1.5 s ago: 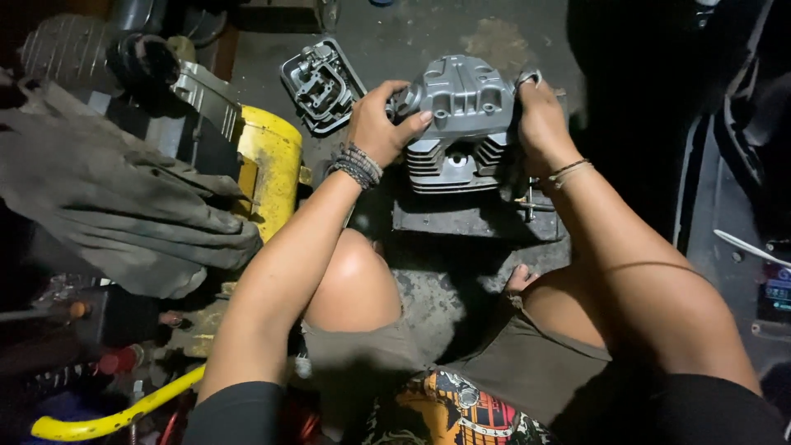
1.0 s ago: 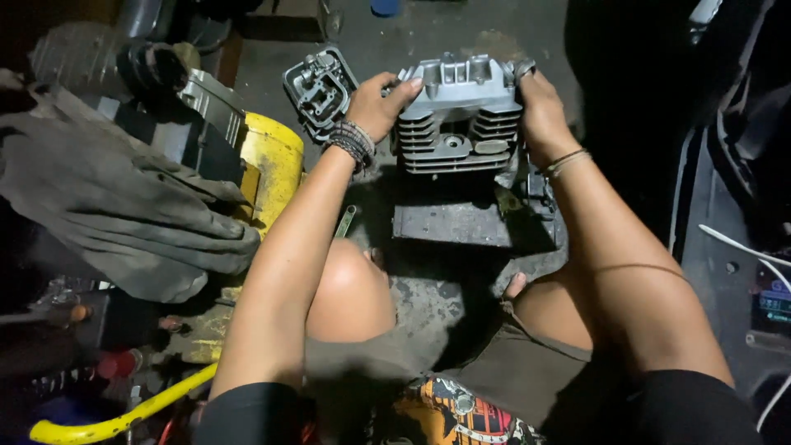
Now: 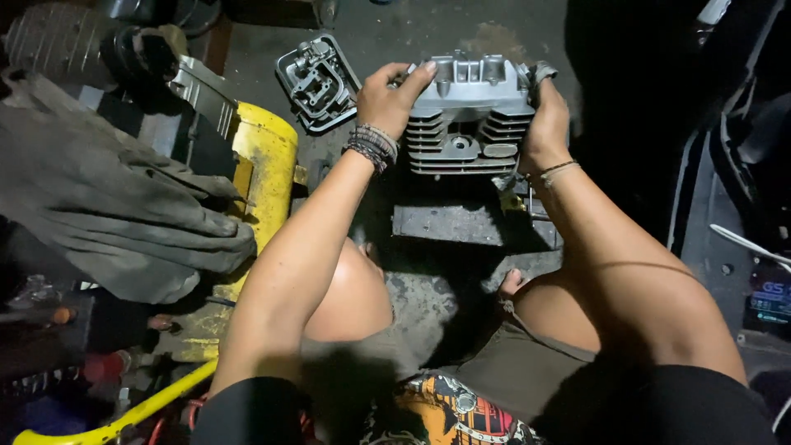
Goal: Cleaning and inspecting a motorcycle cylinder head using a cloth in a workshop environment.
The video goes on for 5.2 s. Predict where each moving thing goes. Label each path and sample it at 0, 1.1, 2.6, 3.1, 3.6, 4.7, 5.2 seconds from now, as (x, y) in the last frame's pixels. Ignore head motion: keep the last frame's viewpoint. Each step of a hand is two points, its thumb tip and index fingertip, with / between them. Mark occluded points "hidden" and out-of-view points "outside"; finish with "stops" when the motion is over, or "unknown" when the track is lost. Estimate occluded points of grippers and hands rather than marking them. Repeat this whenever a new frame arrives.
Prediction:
silver finned cylinder head: (467, 116) (468, 134) (464, 140) (463, 146) (455, 145) (458, 133) (470, 137)
small grey cloth: (541, 77) (539, 90) (500, 141) (491, 146) (473, 148) (508, 75) (534, 83)
left hand: (431, 70)/(418, 76) (433, 91)/(421, 91) (429, 108)/(402, 84) (428, 108)/(413, 87) (419, 94)/(418, 103) (401, 90)/(412, 98) (404, 89)/(414, 97)
right hand: (548, 76)/(518, 85) (542, 93)/(523, 98) (508, 132)/(520, 116) (493, 139)/(503, 131) (476, 126)/(486, 127) (512, 76)/(519, 69) (539, 84)/(538, 81)

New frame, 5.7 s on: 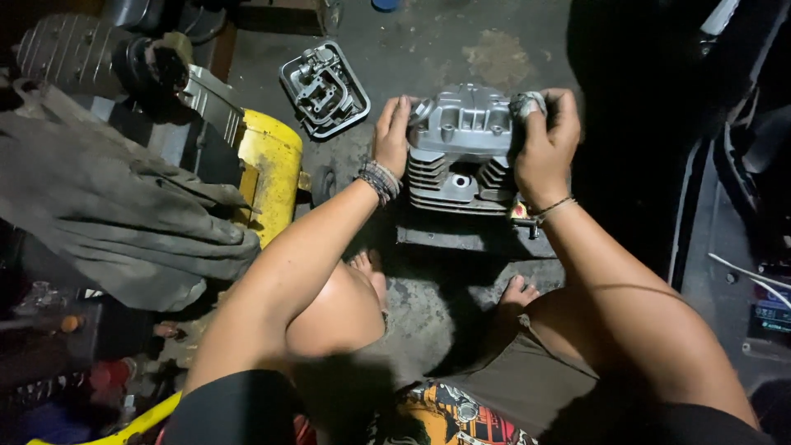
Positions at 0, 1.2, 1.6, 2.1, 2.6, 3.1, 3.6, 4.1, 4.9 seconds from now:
silver finned cylinder head: (462, 151) (446, 159) (467, 147) (498, 145) (474, 138) (472, 105) (493, 108) (479, 123) (485, 114)
small grey cloth: (528, 108) (496, 135) (533, 93) (566, 75) (540, 75) (524, 48) (547, 52) (536, 55) (584, 81)
left hand: (407, 96)/(418, 101) (394, 105)/(401, 101) (397, 104)/(415, 112) (425, 102)/(431, 113) (407, 92)/(423, 108) (405, 79)/(418, 89) (417, 75)/(429, 87) (408, 91)/(418, 97) (433, 82)/(435, 82)
right hand: (530, 108)/(528, 104) (502, 135)/(503, 131) (535, 95)/(535, 91) (574, 79)/(568, 73) (546, 78)/(544, 75) (531, 47)/(527, 42) (556, 54)/(549, 48) (541, 54)/(541, 56) (591, 86)/(581, 77)

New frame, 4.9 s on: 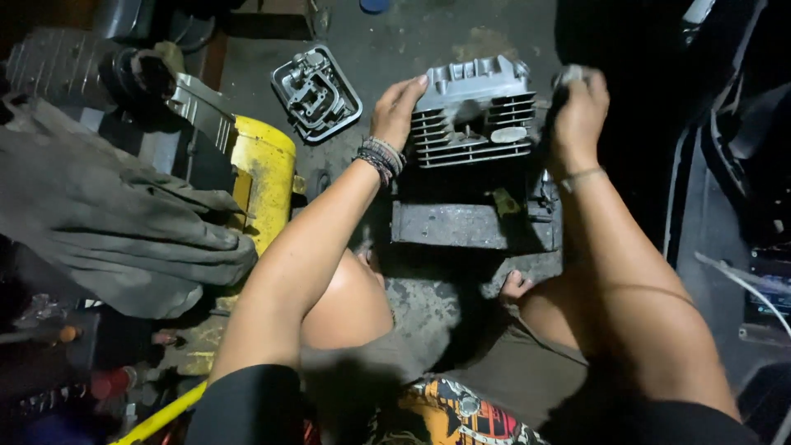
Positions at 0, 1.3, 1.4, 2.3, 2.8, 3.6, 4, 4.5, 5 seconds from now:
silver finned cylinder head: (473, 114) (497, 116) (493, 120) (477, 108) (478, 105) (474, 107) (475, 97) (466, 103) (471, 108)
small grey cloth: (569, 79) hidden hidden hidden hidden (546, 111) (454, 123) (446, 96) (508, 43)
left hand: (421, 84)/(424, 84) (464, 134)/(427, 123) (472, 143)/(430, 129) (460, 140)/(424, 138) (431, 78)/(409, 68) (419, 88)/(411, 69) (436, 109)/(420, 74) (425, 120)/(421, 66) (442, 121)/(428, 100)
right hand: (576, 83)/(565, 75) (529, 106)/(535, 92) (522, 115)/(523, 98) (511, 77)/(503, 80) (503, 109)/(536, 84) (544, 98)/(549, 67) (465, 107)/(454, 99) (446, 59)/(453, 65) (435, 45)/(440, 53)

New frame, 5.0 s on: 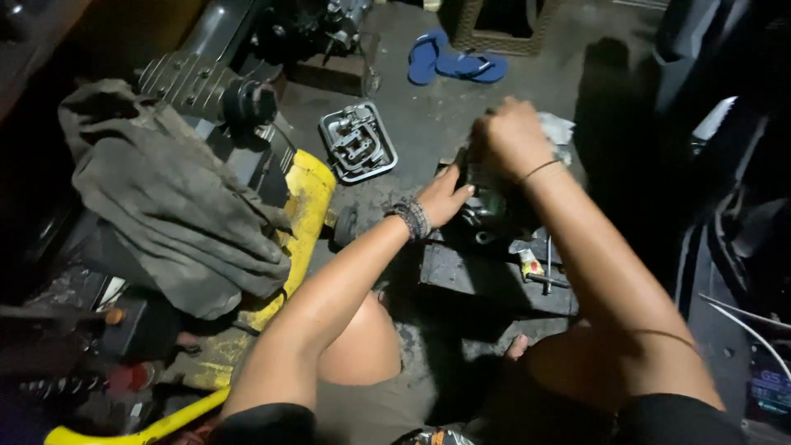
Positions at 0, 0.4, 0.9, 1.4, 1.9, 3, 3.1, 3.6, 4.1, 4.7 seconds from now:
silver finned cylinder head: (501, 179) (500, 183) (506, 178) (513, 178) (521, 176) (515, 178) (516, 179) (513, 177) (517, 176) (514, 165)
small grey cloth: (544, 133) (550, 119) (555, 145) (546, 204) (481, 209) (492, 179) (491, 179) (495, 177) (504, 172) (504, 147)
left hand: (474, 186)/(461, 166) (472, 185)/(466, 151) (462, 185)/(461, 151) (472, 189)/(464, 147) (475, 188)/(480, 173) (524, 212)/(486, 142) (530, 235)/(488, 148) (531, 246)/(497, 151) (534, 254)/(503, 162) (536, 177)/(497, 117)
right hand: (482, 125)/(484, 131) (500, 126)/(502, 118) (501, 150)/(503, 151) (549, 207)/(550, 194) (515, 212)/(514, 192) (525, 191)/(554, 142) (526, 188)/(557, 140) (529, 186)/(557, 138) (533, 186)/(562, 137) (535, 178)/(562, 133)

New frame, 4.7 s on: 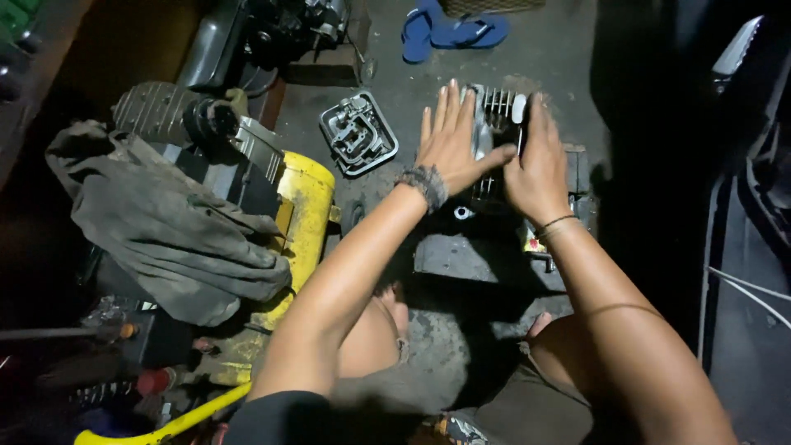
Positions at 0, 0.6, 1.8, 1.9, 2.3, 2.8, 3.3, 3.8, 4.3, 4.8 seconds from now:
silver finned cylinder head: (489, 142) (491, 148) (482, 154) (480, 155) (479, 153) (474, 152) (467, 152) (467, 149) (471, 150) (474, 150)
small grey cloth: (476, 124) (477, 141) (444, 180) (439, 181) (442, 170) (424, 188) (401, 233) (402, 231) (455, 163) (463, 162)
left hand: (513, 153)/(468, 90) (514, 177)/(464, 108) (481, 294)/(457, 179) (472, 288)/(452, 179) (473, 257)/(442, 156) (459, 230)/(413, 153) (381, 201)/(377, 184) (400, 225)/(397, 222) (444, 190)/(440, 152) (457, 186)/(451, 146)
right hand: (515, 153)/(538, 99) (510, 158)/(534, 100) (506, 163)/(526, 105) (504, 165)/(526, 106) (504, 161)/(527, 102) (500, 163)/(522, 105) stops

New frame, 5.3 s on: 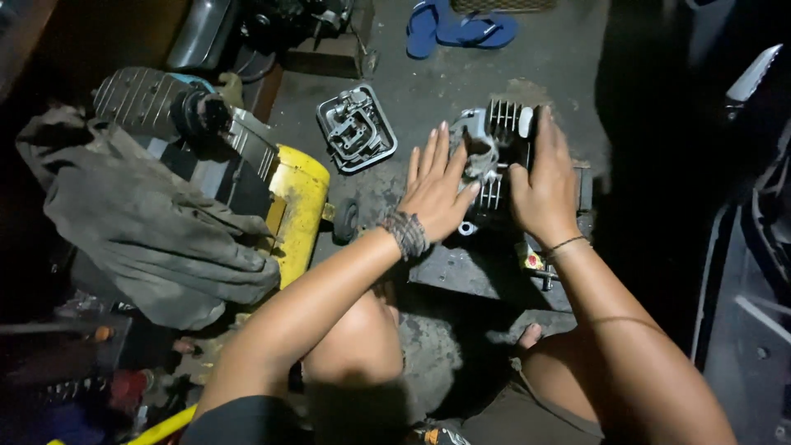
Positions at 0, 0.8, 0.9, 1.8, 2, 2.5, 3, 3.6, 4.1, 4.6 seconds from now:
silver finned cylinder head: (493, 159) (489, 156) (489, 155) (483, 159) (489, 158) (493, 154) (508, 157) stops
small grey cloth: (476, 155) (453, 108) (430, 128) (421, 168) (474, 152) (440, 119) (422, 162) (495, 152) (502, 148) (489, 157)
left hand: (477, 180)/(462, 143) (450, 123)/(439, 115) (454, 135)/(437, 138) (436, 177)/(425, 201) (464, 185)/(463, 169) (452, 150)/(445, 166) (425, 170)/(415, 158) (484, 202)/(484, 181) (491, 233)/(487, 167) (497, 252)/(479, 159)
right hand: (514, 170)/(545, 108) (512, 164)/(540, 104) (513, 162)/(541, 103) (514, 167)/(539, 105) (513, 162)/(538, 104) (520, 163)/(552, 103) (524, 163)/(547, 118) (519, 162)/(540, 118) (533, 162)/(548, 110) (528, 162)/(573, 115)

